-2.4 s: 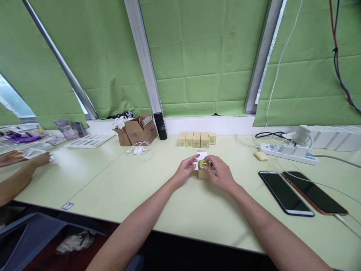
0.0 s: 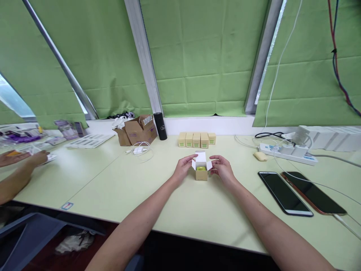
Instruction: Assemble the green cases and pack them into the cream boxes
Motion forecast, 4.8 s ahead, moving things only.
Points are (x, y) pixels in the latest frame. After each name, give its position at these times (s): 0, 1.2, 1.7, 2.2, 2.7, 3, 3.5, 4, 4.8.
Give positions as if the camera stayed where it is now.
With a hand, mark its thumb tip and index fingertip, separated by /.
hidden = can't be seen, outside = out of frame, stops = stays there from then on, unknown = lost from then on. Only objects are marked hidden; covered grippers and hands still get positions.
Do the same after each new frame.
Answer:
right hand: (213, 166)/(211, 159) (210, 166)/(210, 158) (206, 163)/(209, 158) (203, 165)/(207, 158) (203, 165)/(207, 158) (203, 166)/(206, 158) (204, 165)/(207, 157) (207, 163)/(206, 164) (207, 170)/(206, 169)

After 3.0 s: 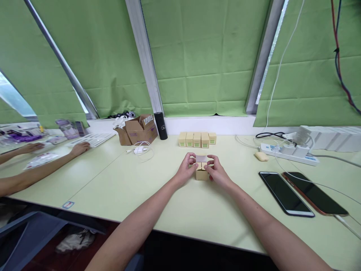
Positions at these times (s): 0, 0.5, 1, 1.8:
right hand: (204, 166)/(207, 157) (205, 165)/(207, 157) (208, 163)/(207, 163) (208, 170)/(207, 169)

